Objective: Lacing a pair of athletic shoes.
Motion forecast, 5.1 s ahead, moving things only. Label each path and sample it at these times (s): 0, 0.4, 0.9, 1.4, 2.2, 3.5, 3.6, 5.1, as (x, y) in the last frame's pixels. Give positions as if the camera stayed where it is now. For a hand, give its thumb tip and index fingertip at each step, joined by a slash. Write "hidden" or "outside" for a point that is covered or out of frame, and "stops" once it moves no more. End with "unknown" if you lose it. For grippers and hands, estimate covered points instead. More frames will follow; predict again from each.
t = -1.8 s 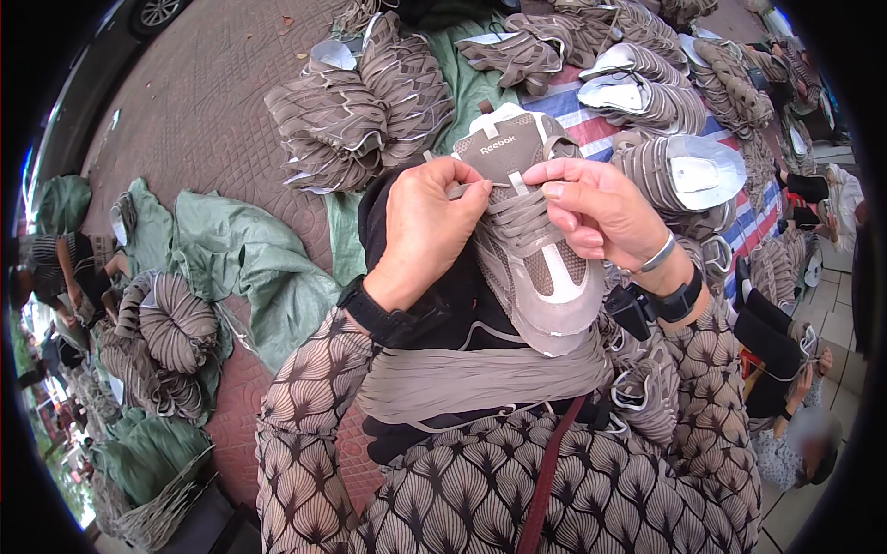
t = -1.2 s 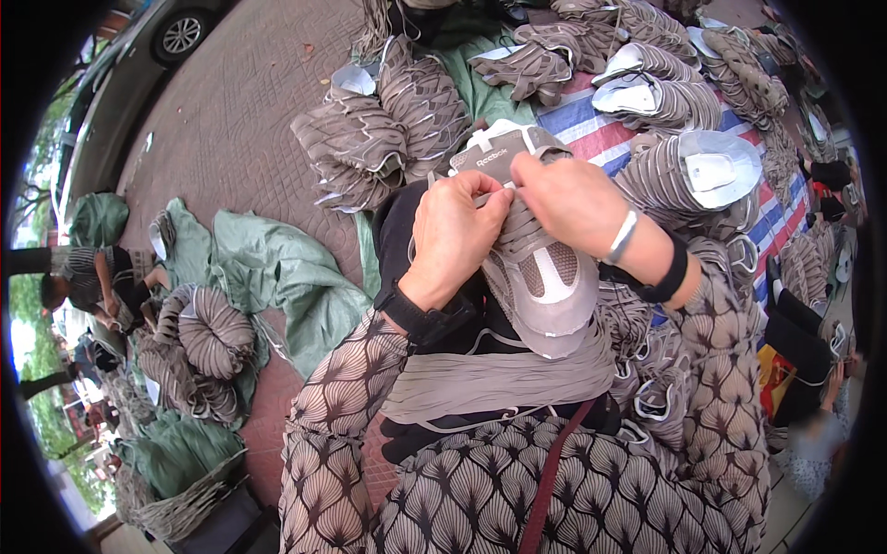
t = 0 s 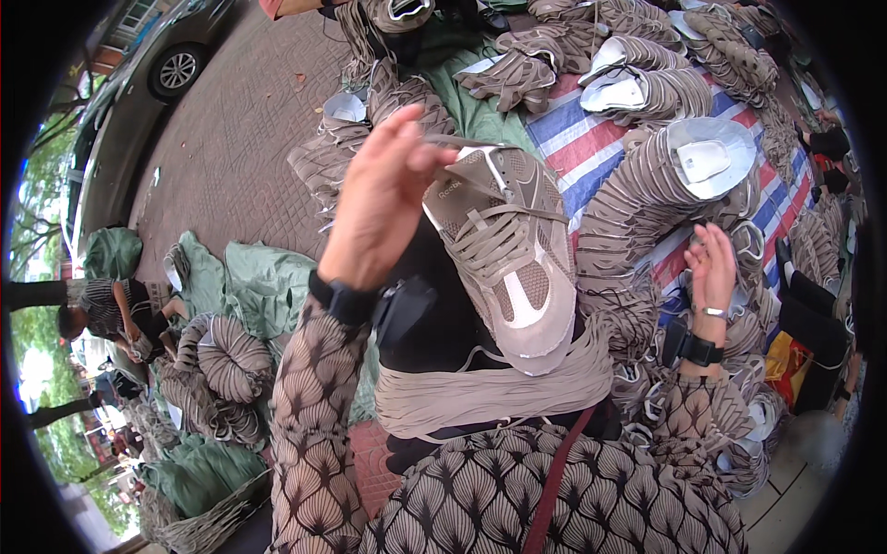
taupe Reebok shoe upper: (509, 252) (497, 254) (486, 257) (447, 257) (501, 257) (511, 254) (511, 254) (519, 254)
flat taupe shoelace: (493, 235) (480, 234) (475, 236) (438, 236) (495, 244) (503, 239) (503, 240) (517, 233)
left hand: (410, 127)/(421, 115) (297, 226)/(306, 203) (312, 239)/(305, 260) (289, 263)/(292, 300) (466, 231)/(454, 226) (473, 221)/(460, 219) (474, 221)/(461, 218) (250, 345)/(249, 330)
right hand: (709, 235)/(706, 227) (545, 168)/(528, 157) (497, 186)/(471, 178) (650, 53)/(572, 38) (510, 214)/(518, 215) (504, 192)/(507, 188) (507, 189)/(510, 186) (715, 219)/(715, 215)

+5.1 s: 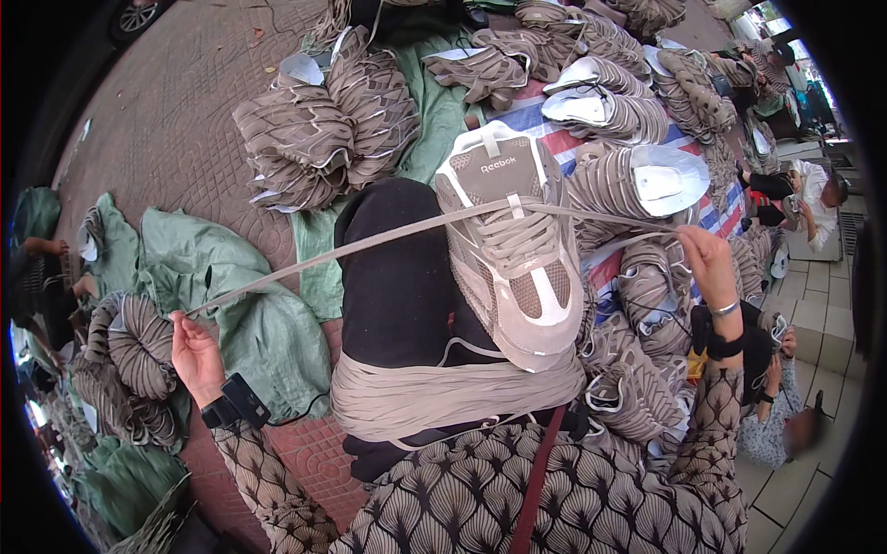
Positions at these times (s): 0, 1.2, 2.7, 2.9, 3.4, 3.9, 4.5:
flat taupe shoelace: (513, 226) (514, 232) (517, 250) (510, 249) (505, 230) (501, 233) (512, 232)
left hand: (173, 329)/(172, 310) (432, 224)/(436, 231) (468, 240)/(460, 233) (463, 233)/(450, 231) (449, 166)/(453, 176) (464, 66)/(454, 65) outside
right hand: (681, 241)/(680, 236) (577, 195)/(577, 193) (562, 213)/(565, 206) (552, 208)/(552, 208) (512, 166)/(520, 163) (451, 60)/(449, 81) (479, 80)/(467, 112)

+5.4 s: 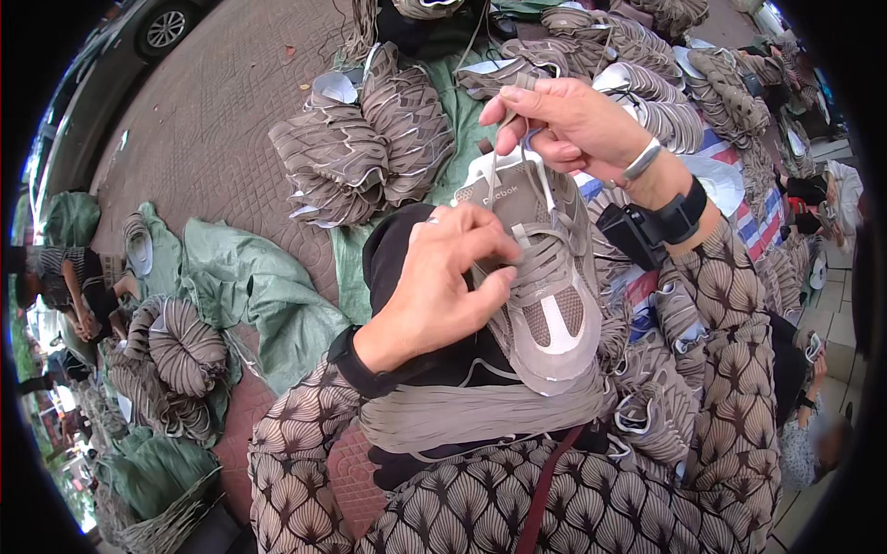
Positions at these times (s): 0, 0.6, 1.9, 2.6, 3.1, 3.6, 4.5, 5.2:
left hand: (495, 268)/(498, 258) (464, 257)/(468, 239) (515, 239)/(529, 228) (522, 242)/(520, 237) (504, 162)/(489, 127) (519, 124)/(542, 154) (353, 181)/(316, 193) (267, 307)/(271, 295)
right hand: (509, 95)/(489, 124) (528, 50)/(514, 74) (528, 56)/(509, 84) (530, 61)/(511, 88) (510, 50)/(507, 74) (470, 16)/(483, 50) (759, 122)/(761, 145) (599, 201)/(596, 214)

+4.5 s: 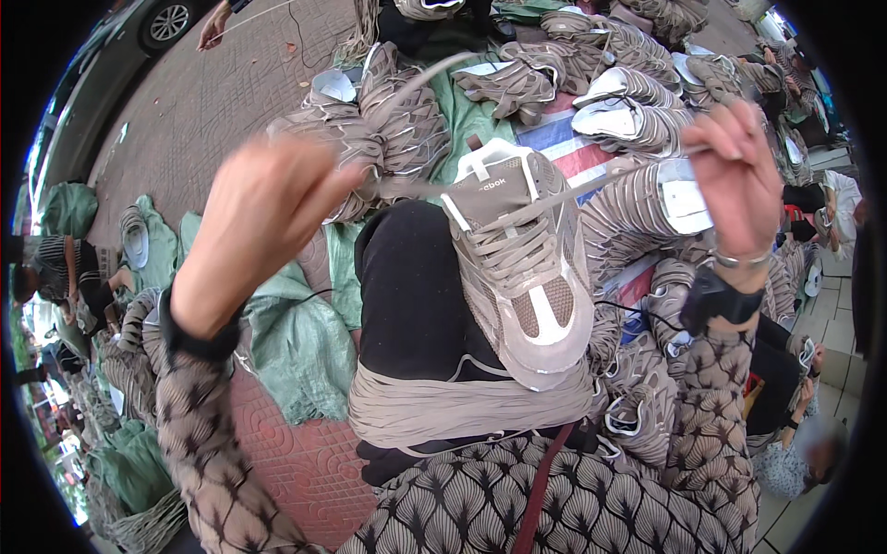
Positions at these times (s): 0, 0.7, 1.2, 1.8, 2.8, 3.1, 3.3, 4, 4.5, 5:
flat taupe shoelace: (513, 245) (515, 250) (512, 249) (520, 251) (517, 263) (505, 249) (517, 247) (510, 248) (503, 246) (514, 252)
left hand: (345, 175)/(309, 186) (261, 301)/(265, 289) (411, 220)/(415, 198) (457, 235)/(449, 241) (468, 255)/(458, 240) (476, 130)/(476, 131) (451, 31)/(451, 34) (473, 57)/(490, 72) (468, 181)/(476, 172) (520, 199)/(514, 188)
right hand: (751, 122)/(752, 144) (589, 200)/(586, 214) (564, 199)/(573, 206) (561, 200)/(574, 202) (563, 231)/(570, 216) (492, 105)/(495, 115) (484, 13)/(478, 23) (573, 5)/(553, 12) (575, 169)/(544, 144) (555, 187)/(529, 154)

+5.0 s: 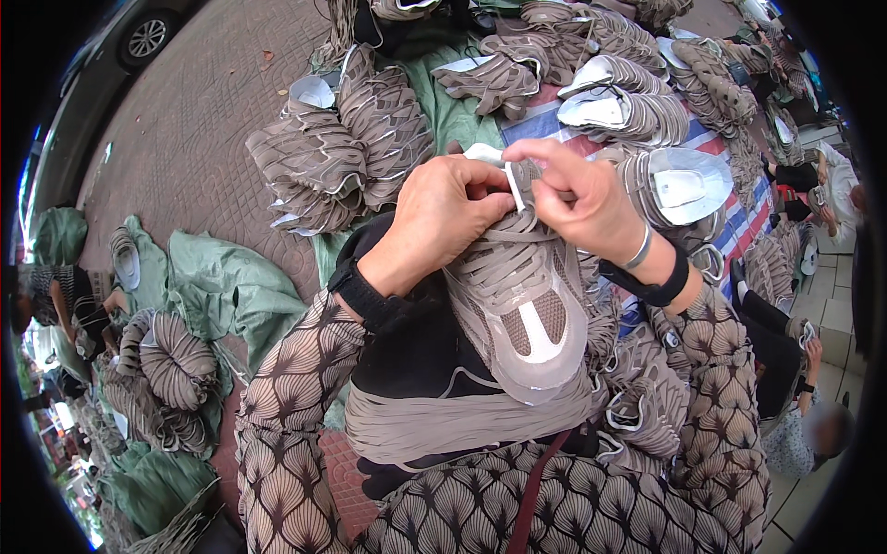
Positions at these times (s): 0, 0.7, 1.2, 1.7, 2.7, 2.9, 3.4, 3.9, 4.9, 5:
taupe Reebok shoe upper: (516, 274) (500, 272) (498, 274) (494, 279) (504, 271) (503, 270) (500, 272) (489, 260) (377, 193) (384, 194)
flat taupe shoelace: (502, 260) (476, 245) (479, 252) (476, 269) (491, 251) (491, 250) (498, 266) (477, 249) (406, 170) (406, 173)
taupe Reebok shoe upper: (687, 184) (687, 184) (687, 184) (687, 184) (687, 184) (687, 184) (687, 184) (687, 184) (573, 139) (592, 128)
left hand: (505, 204)/(499, 193) (354, 179)/(354, 184) (222, 227)/(231, 199) (387, 219)/(401, 221) (435, 243)/(438, 225) (453, 227)/(450, 229) (383, 149)/(374, 147) (530, 385)/(560, 325) (293, 252)/(293, 238) (294, 253)/(294, 241)
right hand: (541, 191)/(512, 157) (528, 168)/(496, 170) (483, 209)/(470, 193) (507, 275)/(505, 267) (489, 198)/(487, 206) (484, 204)/(483, 210) (492, 241)/(476, 241) (549, 280)/(553, 240) (645, 183)/(639, 162) (652, 185)/(649, 163)

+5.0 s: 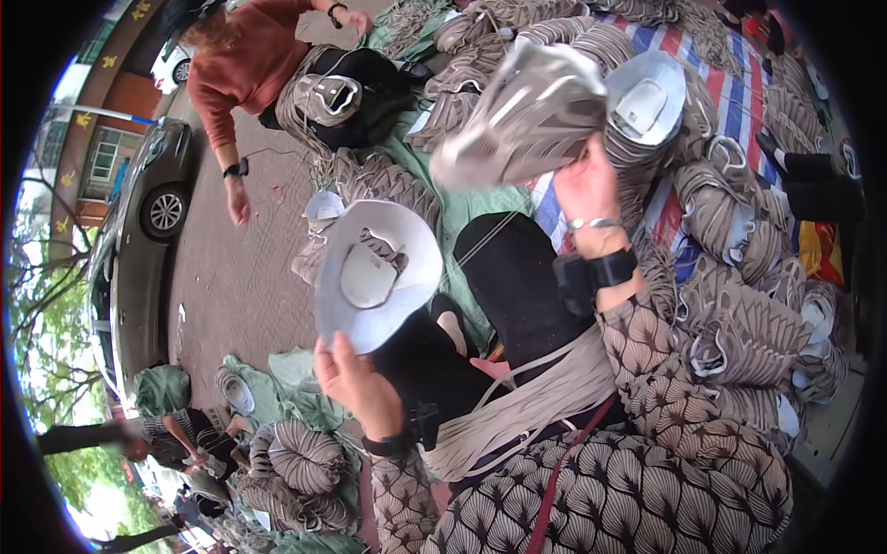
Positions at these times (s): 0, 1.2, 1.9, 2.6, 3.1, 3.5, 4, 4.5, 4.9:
taupe Reebok shoe upper: (523, 118) (484, 290) (482, 277) (482, 277) (482, 277) (482, 277) (482, 277) (485, 281) (494, 269)
flat taupe shoelace: hidden hidden (561, 350) (549, 362) (575, 351) (560, 325) (520, 358) (523, 346) (510, 278)
left hand: (332, 338)/(332, 331) (505, 334)/(476, 281) (558, 387)/(550, 382) (550, 385)/(539, 359) (567, 385)/(552, 379) (347, 465)/(371, 477) (529, 373)/(503, 378) (503, 364)/(480, 328) (538, 338)/(526, 300)
right hand: (593, 131)/(576, 115) (566, 330)/(573, 321) (589, 360)/(583, 345) (566, 388)/(559, 357) (589, 345)/(595, 338) (770, 111)/(771, 110) (523, 362)/(514, 356) (528, 331)/(536, 332) (512, 270)/(510, 265)

